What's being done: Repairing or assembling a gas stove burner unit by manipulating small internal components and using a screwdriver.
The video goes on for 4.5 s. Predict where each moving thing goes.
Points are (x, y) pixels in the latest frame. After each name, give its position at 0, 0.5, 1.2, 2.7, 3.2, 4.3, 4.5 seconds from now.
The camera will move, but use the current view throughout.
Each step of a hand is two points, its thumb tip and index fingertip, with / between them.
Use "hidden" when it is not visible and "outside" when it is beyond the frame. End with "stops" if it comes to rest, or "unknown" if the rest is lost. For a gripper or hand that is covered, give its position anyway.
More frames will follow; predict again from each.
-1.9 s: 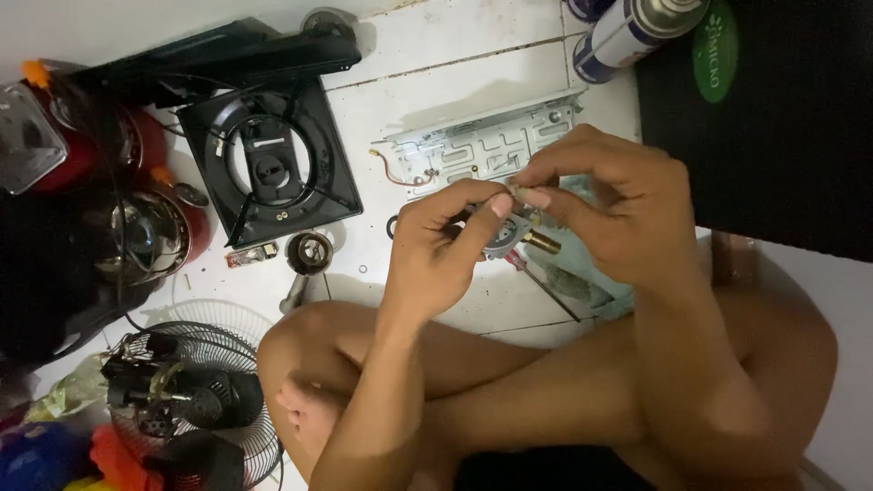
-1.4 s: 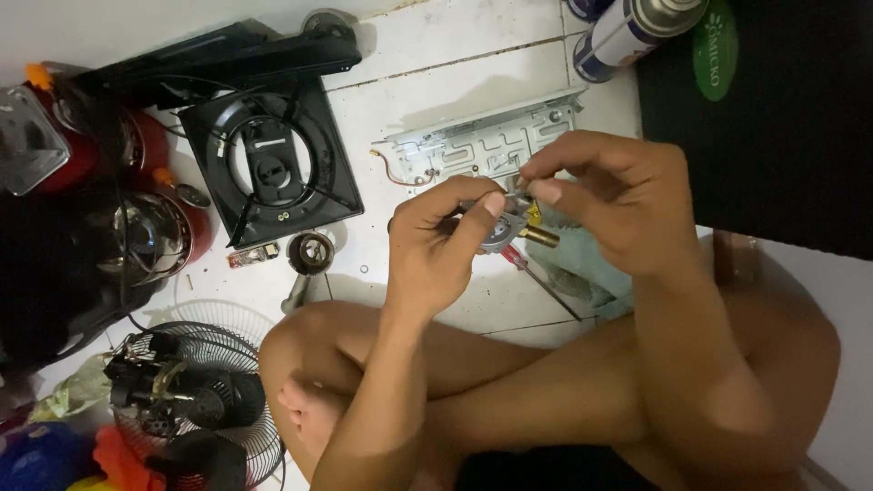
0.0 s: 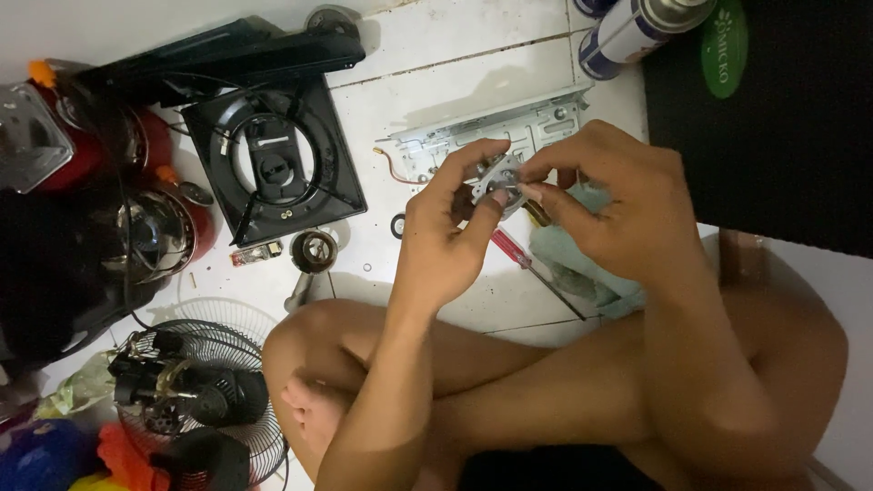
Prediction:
silver gas valve body with brass tube: (501, 185) (504, 184) (504, 186) (505, 170) (509, 173) (512, 152) (513, 153)
small metal valve lever: (516, 184) (513, 180) (511, 171) (516, 164) (520, 172) hidden hidden
left hand: (495, 204)/(503, 147) (505, 200)/(506, 152) (499, 196)/(501, 146) (514, 201)/(484, 140) (513, 205)/(492, 145) (526, 209)/(486, 146) (527, 209)/(489, 148)
right hand: (531, 198)/(528, 172) (529, 197)/(525, 170) (529, 180)/(523, 162) (528, 171)/(528, 156) (531, 181)/(535, 168) (530, 172)/(535, 157) (534, 173)/(541, 157)

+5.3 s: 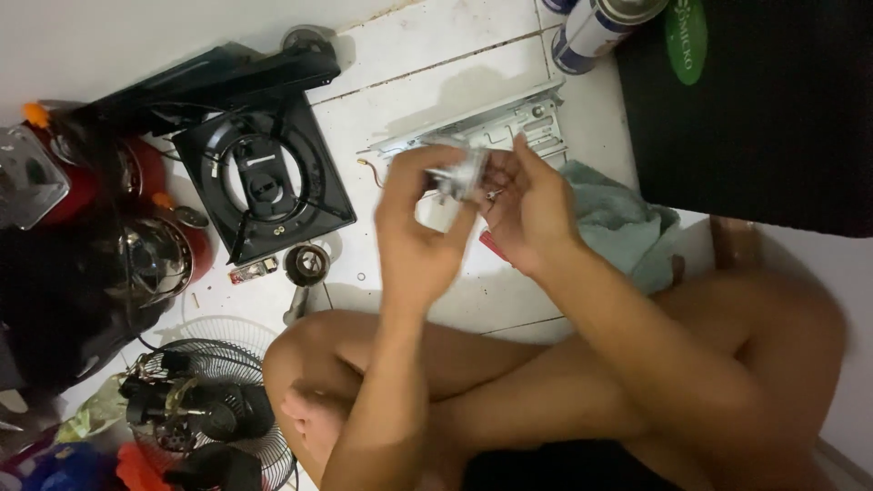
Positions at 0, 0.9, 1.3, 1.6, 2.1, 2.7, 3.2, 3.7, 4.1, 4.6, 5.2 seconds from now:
silver gas valve body with brass tube: (461, 175) (433, 162) (439, 163) (452, 168) (467, 180) (459, 183) (456, 186) (434, 179) (448, 178) (482, 175) (464, 181)
small metal valve lever: (491, 194) (501, 146) (514, 134) (524, 125) (511, 145) (474, 172) (484, 167) hidden hidden hidden (464, 186)
left hand: (472, 196)/(464, 153) (436, 191)/(397, 135) (439, 198)/(409, 135) (452, 204)/(422, 138) (473, 218)/(446, 157) (465, 220)/(442, 160) (463, 218)/(439, 166) (446, 214)/(407, 185) (454, 199)/(420, 146) (464, 201)/(470, 148) (460, 214)/(447, 146)
right hand: (527, 128)/(494, 152) (551, 125)/(550, 115) (531, 153)/(512, 128) (541, 141)/(533, 122) (530, 152)/(517, 132) (488, 179)/(486, 159) (498, 167)/(501, 156) (459, 196)/(463, 186) (475, 180)/(473, 175) (501, 160)/(495, 156) (470, 189)/(473, 179)

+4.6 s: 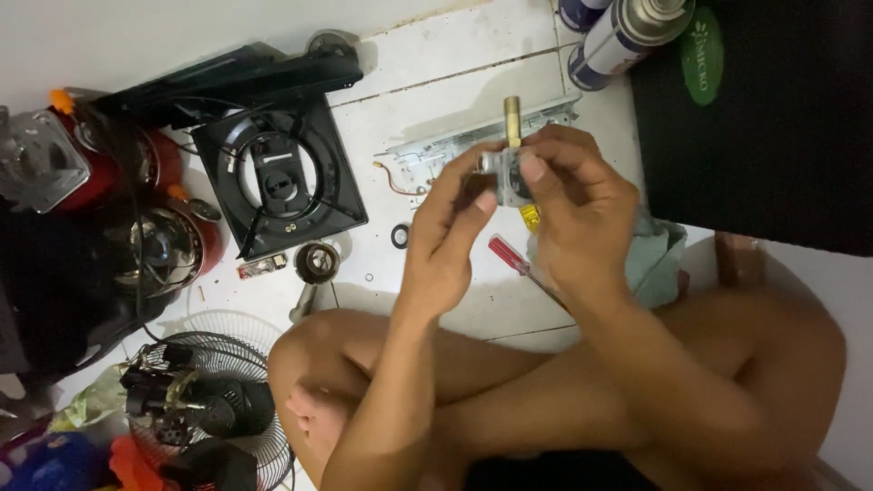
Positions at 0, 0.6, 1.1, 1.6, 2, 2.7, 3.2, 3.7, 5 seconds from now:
silver gas valve body with brass tube: (507, 176) (491, 180) (492, 174) (496, 174) (495, 176) (486, 184) stops
left hand: (489, 200)/(497, 149) (484, 212)/(475, 145) (485, 205)/(472, 135) (487, 205)/(472, 140) (485, 207)/(471, 142) (470, 203)/(464, 152) (470, 203)/(461, 151) (467, 210)/(457, 155) (464, 209)/(458, 159)
right hand: (528, 162)/(521, 157) (498, 188)/(502, 178) (501, 181)/(513, 178) (496, 183)/(507, 174) (495, 185)/(509, 178) (487, 191)/(492, 179) (503, 185)/(510, 172) (505, 198)/(515, 169) (495, 215)/(499, 207)

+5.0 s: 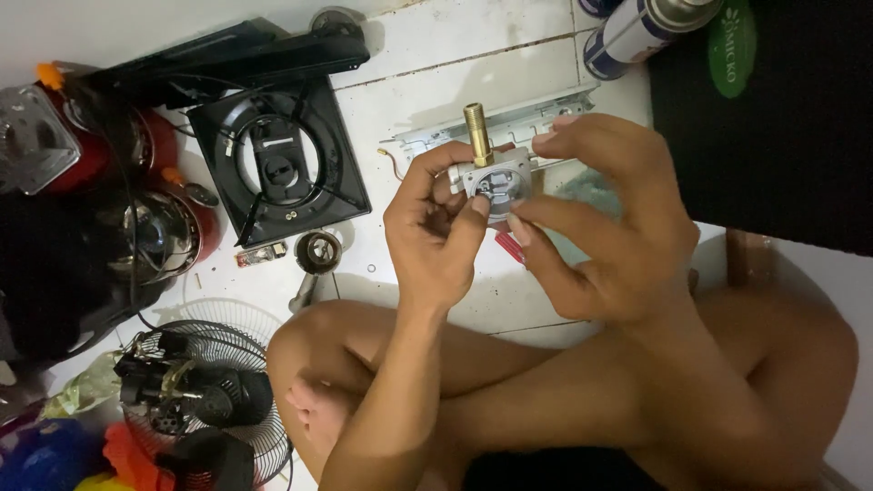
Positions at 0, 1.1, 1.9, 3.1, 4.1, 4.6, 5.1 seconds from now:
silver gas valve body with brass tube: (496, 185) (497, 185) (495, 182) (499, 192) (508, 198) (514, 202) (514, 203)
small metal valve lever: (495, 187) (494, 188) (493, 184) (496, 195) (506, 199) (510, 204) (511, 204)
left hand: (477, 210)/(473, 157) (478, 208)/(474, 153) (475, 203)/(469, 144) (479, 214)/(485, 152) (482, 217)/(490, 155) stops
right hand: (513, 221)/(520, 213) (500, 213)/(504, 200) (528, 206)/(529, 181) (508, 232)/(506, 206) (536, 228)/(535, 204) (549, 217)/(551, 194) (551, 234)/(547, 206)

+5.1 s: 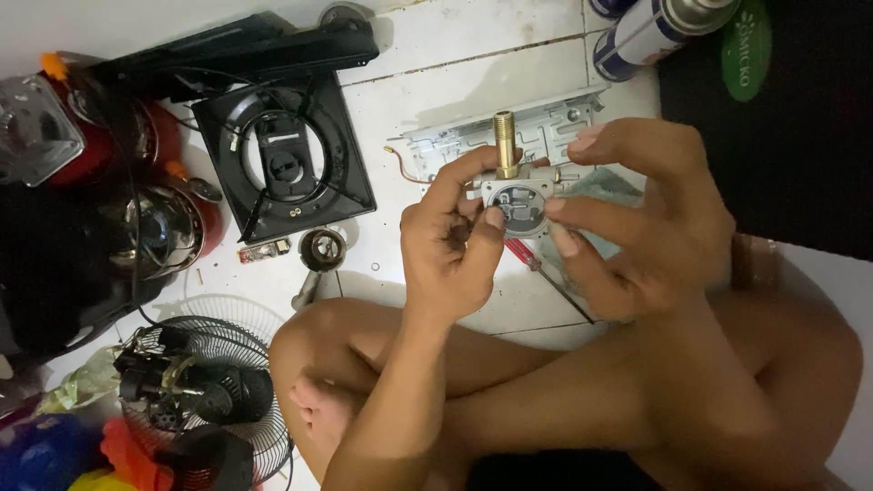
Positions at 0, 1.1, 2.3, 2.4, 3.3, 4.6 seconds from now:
silver gas valve body with brass tube: (517, 205) (507, 196) (507, 206) (501, 206) (500, 205) (533, 180)
left hand: (491, 222)/(497, 156) (493, 212)/(483, 150) (487, 219)/(478, 152) (479, 216)/(476, 152) (475, 218)/(478, 153) (542, 231)/(568, 205)
right hand: (555, 236)/(551, 208) (540, 324)/(535, 311) (599, 265)/(589, 263) (604, 267)/(592, 266) (602, 195)/(593, 169) (578, 136)/(524, 161)

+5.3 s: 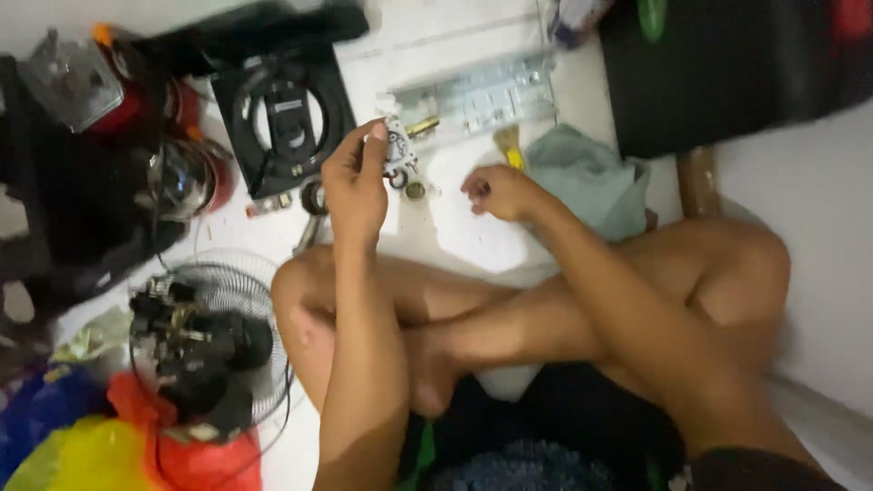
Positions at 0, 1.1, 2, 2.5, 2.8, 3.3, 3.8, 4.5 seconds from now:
silver gas valve body with brass tube: (397, 142) (408, 161) (464, 169) stops
red-handled screwdriver: (480, 192) hidden hidden (499, 223) (499, 223) (499, 223) (499, 223) hidden
left hand: (373, 129)/(384, 124) (390, 153)/(388, 156) (456, 159)/(456, 158) stops
right hand: (472, 208)/(467, 195) (475, 193)/(470, 188) (471, 178)/(470, 176) (469, 224)/(469, 220) (441, 238)/(445, 225) (437, 226)/(442, 222) (476, 180)/(476, 179) (473, 182)/(471, 180)

